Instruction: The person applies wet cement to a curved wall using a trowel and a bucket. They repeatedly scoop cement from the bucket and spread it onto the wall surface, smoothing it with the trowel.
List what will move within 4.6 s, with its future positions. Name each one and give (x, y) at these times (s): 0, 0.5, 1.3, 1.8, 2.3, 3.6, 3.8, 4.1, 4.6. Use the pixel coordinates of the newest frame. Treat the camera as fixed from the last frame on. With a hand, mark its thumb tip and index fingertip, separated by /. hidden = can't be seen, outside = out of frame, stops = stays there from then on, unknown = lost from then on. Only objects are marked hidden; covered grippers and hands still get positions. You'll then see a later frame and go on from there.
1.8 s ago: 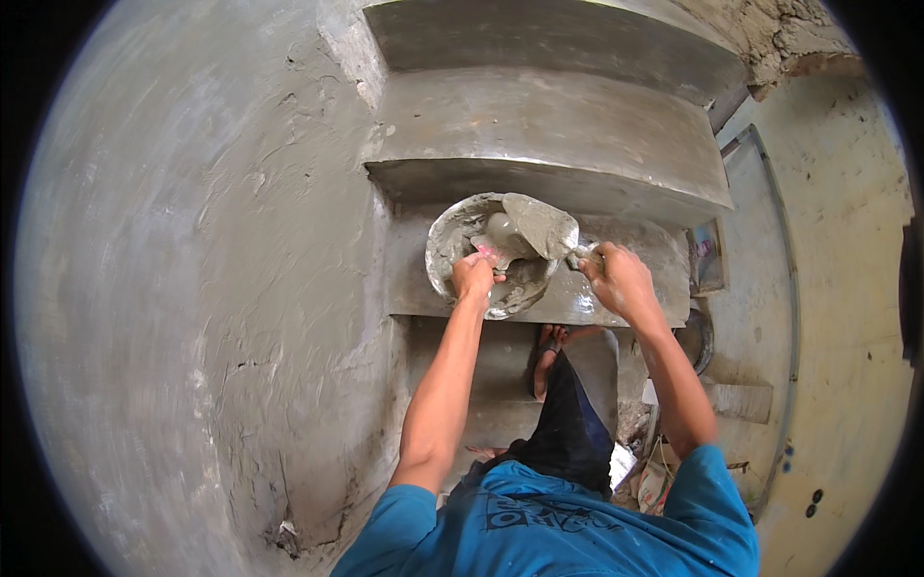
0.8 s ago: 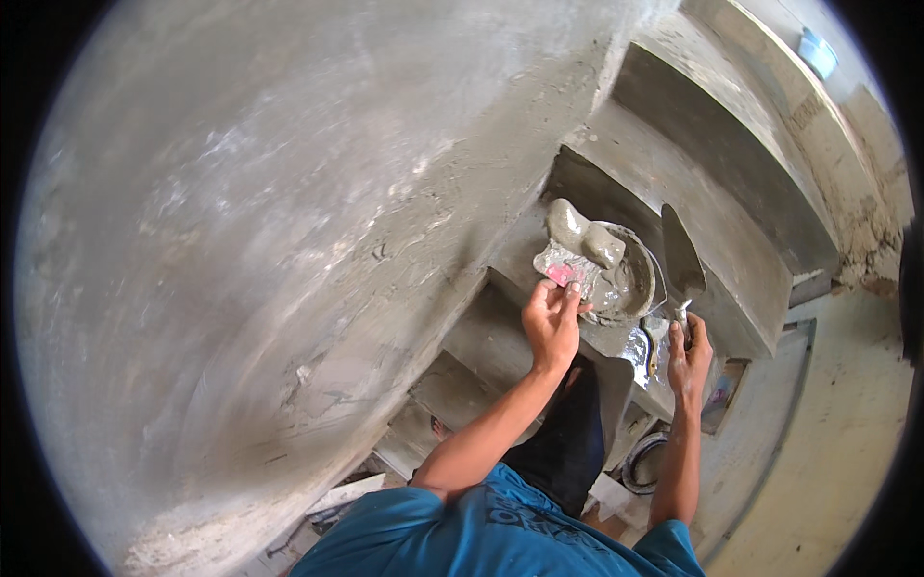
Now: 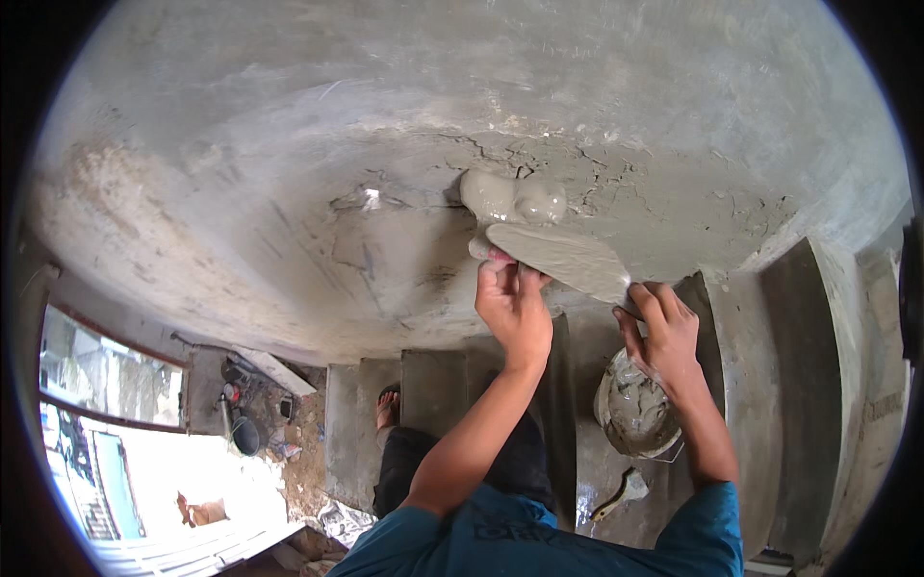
pointed steel trowel with wooden handle: (575, 264) (575, 196) (599, 190) (662, 95) (543, 158) (698, 84) (594, 235) (554, 274) (592, 205)
flat plastic scraper with pink grip: (498, 224) (511, 204) (513, 207) (512, 205) (516, 206) (527, 254) (534, 256) (524, 248) (530, 258)
left hand: (528, 258)/(521, 254) (531, 237)/(525, 236) (535, 235)/(529, 231) (534, 237)/(527, 234) (538, 242)/(531, 240) (546, 287)/(541, 286) (549, 287)/(544, 287) (540, 286)/(535, 285) (534, 301)/(528, 301)
right hand: (625, 314)/(634, 288) (613, 237)/(615, 211) (646, 241)/(649, 218) (708, 183)/(711, 160) (599, 199)/(601, 172) (729, 179)/(734, 150) (638, 278)/(637, 259) (604, 308)/(602, 288) (640, 261)/(642, 240)

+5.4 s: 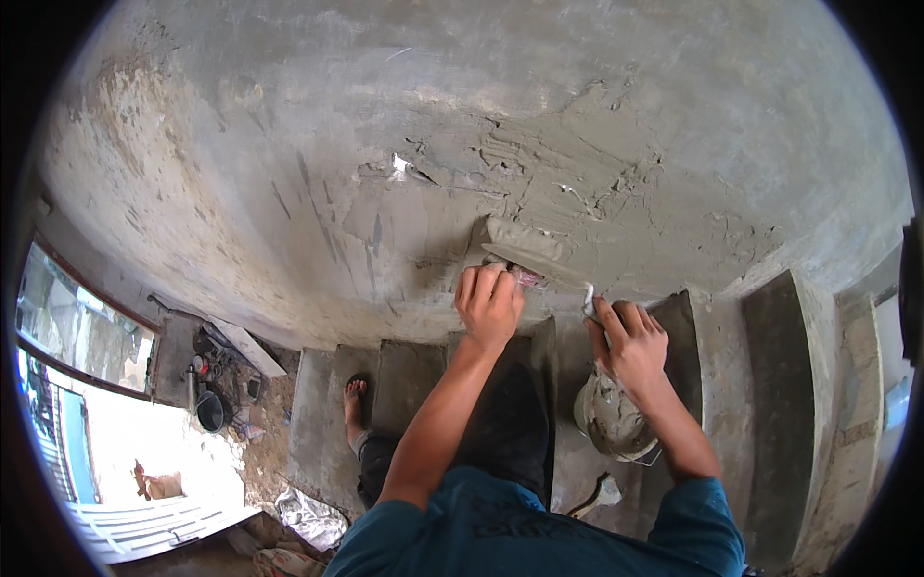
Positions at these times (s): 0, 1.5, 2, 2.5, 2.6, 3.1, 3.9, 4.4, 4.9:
pointed steel trowel with wooden handle: (552, 271) (705, 161) (499, 158) (487, 153) (518, 130) (591, 144) (572, 152) (470, 156) (482, 287)
flat plastic scraper with pink grip: (517, 242) (501, 279) (475, 295) (462, 282) (458, 285) (465, 283) (455, 285) (442, 261) (444, 246)
left hand: (514, 277)/(509, 282) (498, 303)/(487, 311) (468, 315)/(462, 321) (455, 309)/(447, 312) (451, 313)/(443, 315) (458, 313)/(451, 315) (449, 312)/(443, 314) (437, 293)/(431, 298) (440, 283)/(430, 281)
right hand: (597, 323)/(601, 298) (705, 225)/(690, 217) (552, 220)/(524, 236) (527, 218)/(527, 219) (519, 216)/(525, 214) (574, 213)/(559, 224) (545, 219)/(535, 229) (490, 220)/(500, 216) (509, 321)/(518, 307)

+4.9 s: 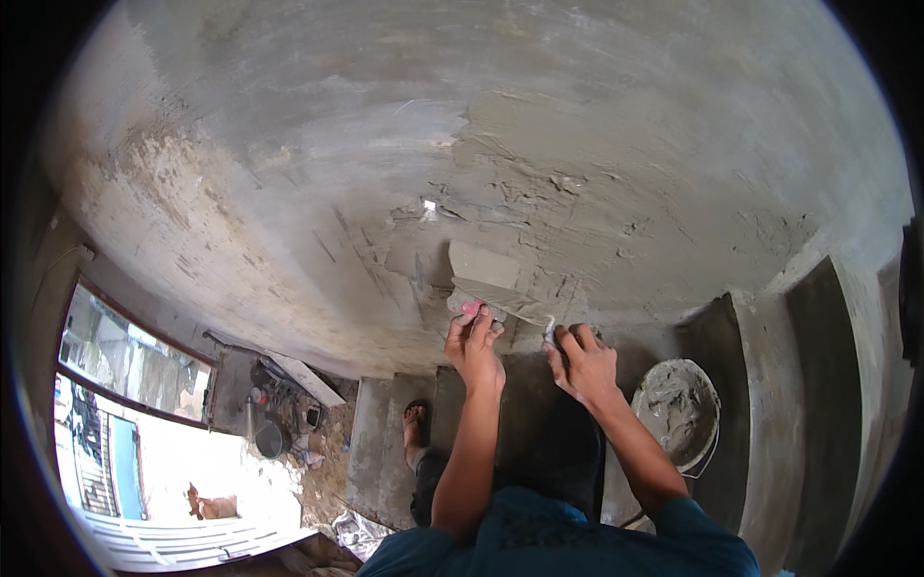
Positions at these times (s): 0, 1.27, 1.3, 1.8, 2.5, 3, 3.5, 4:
pointed steel trowel with wooden handle: (523, 313) (722, 396) (727, 409) (709, 483) (690, 530) (679, 441) (732, 467) (733, 459)
flat plastic scraper with pink grip: (482, 277) (544, 345) (548, 345) (452, 353) (510, 384) (500, 371) (565, 385) (643, 421)
left hand: (481, 312)/(472, 310) (518, 361)/(512, 357) (523, 361)/(517, 357) (435, 359)/(430, 358) (482, 389)/(483, 381) (479, 377)/(481, 369) (538, 388)/(539, 380) (613, 451)/(616, 450)
right hand: (550, 344)/(558, 329) (694, 445)/(698, 445) (697, 458)/(702, 458) (639, 504)/(656, 519) (622, 560)/(644, 570) (671, 483)/(679, 481) (722, 463)/(727, 459) (654, 448)/(643, 448)

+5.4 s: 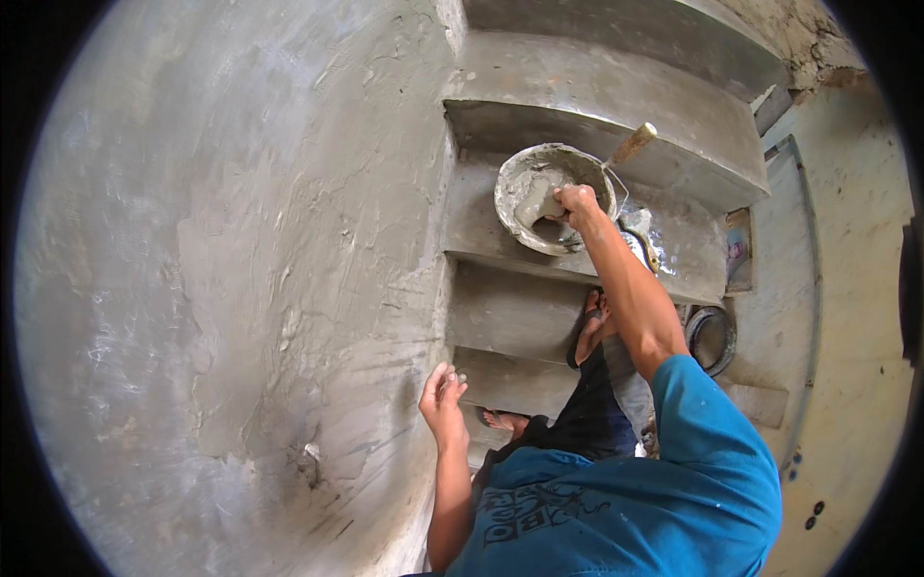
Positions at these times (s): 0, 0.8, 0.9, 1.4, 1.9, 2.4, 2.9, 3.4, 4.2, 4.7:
flat plastic scraper with pink grip: (540, 199) (548, 192) (521, 229) (379, 326) (306, 373) (416, 367) (355, 371) (396, 300) (422, 339) (364, 347)
left hand: (452, 375)/(445, 364) (422, 415)/(403, 401) (407, 425)/(389, 411) (420, 466)/(406, 455) (409, 474)/(399, 463) (421, 478)/(410, 468) (393, 460)/(380, 433) (355, 451)/(333, 415) (354, 466)/(331, 429) (361, 465)/(333, 428)
right hand: (551, 188)/(554, 191) (579, 184)/(566, 185) (546, 226)/(529, 226) (377, 341)/(388, 343) (317, 398)/(329, 393) (421, 363)/(430, 370) (376, 366)/(390, 374) (395, 306)/(407, 312) (432, 331)/(439, 343) (382, 338)/(397, 353)

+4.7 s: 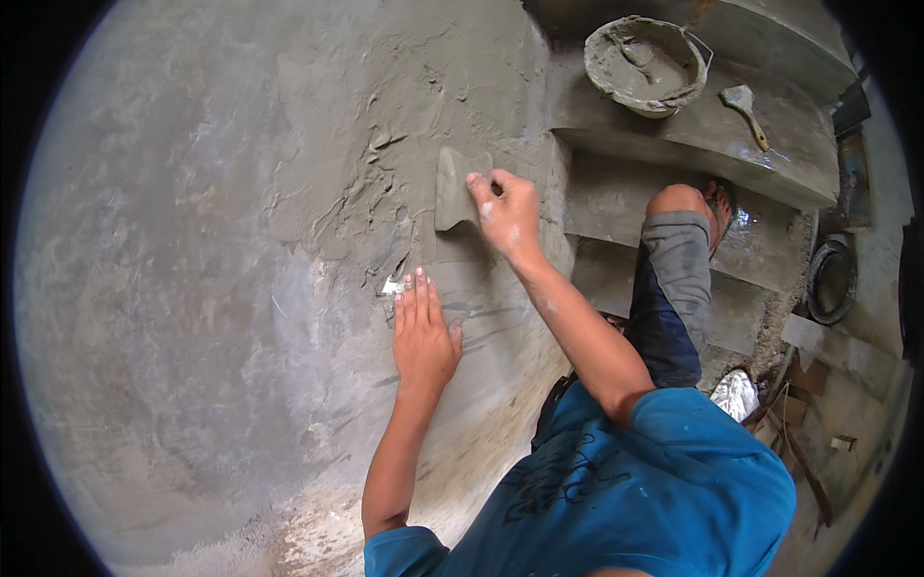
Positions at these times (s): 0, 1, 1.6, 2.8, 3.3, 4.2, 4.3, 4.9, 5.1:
flat plastic scraper with pink grip: (459, 189) (534, 140) (524, 150) (528, 198) (495, 202) (513, 214) (492, 238) (398, 268) (404, 300)
left hand: (454, 326)/(428, 281) (477, 175)/(469, 121) (410, 96)/(396, 50) (493, 317)/(497, 278) (498, 310)/(498, 278) (474, 327)/(473, 290) (463, 336)/(462, 299) (455, 361)/(448, 329) (457, 344)/(451, 312)
right hand: (476, 177)/(494, 198) (528, 142)/(533, 147) (518, 167)/(524, 155) (541, 194)/(545, 204) (508, 222)/(512, 214) (511, 225)/(518, 227) (488, 250)/(496, 246) (405, 307)/(399, 282) (428, 335)/(419, 310)

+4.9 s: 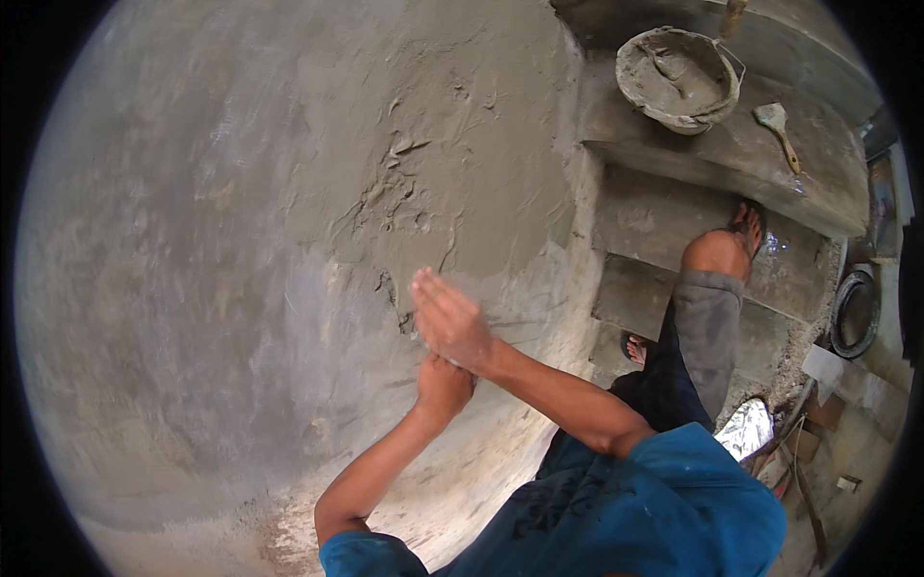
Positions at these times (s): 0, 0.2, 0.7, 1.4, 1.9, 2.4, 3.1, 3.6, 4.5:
flat plastic scraper with pink grip: (416, 274) (419, 306) (532, 239) (650, 240) (614, 233) (607, 228) (530, 164) (373, 287) (316, 258)
left hand: (468, 370)/(465, 338) (472, 354)/(469, 321) (506, 358)/(492, 317) (532, 354)/(501, 325) (533, 361)/(503, 334) (534, 357)/(503, 327) (484, 333)/(435, 294) (475, 374)/(442, 339) (486, 363)/(445, 324)
right hand: (420, 313)/(415, 288) (441, 343)/(433, 317) (560, 252)/(563, 254) (660, 223)/(664, 227) (625, 226)/(628, 237) (617, 225)/(619, 236) (553, 185)/(554, 184) (396, 338)/(379, 315) (365, 288)/(330, 273)

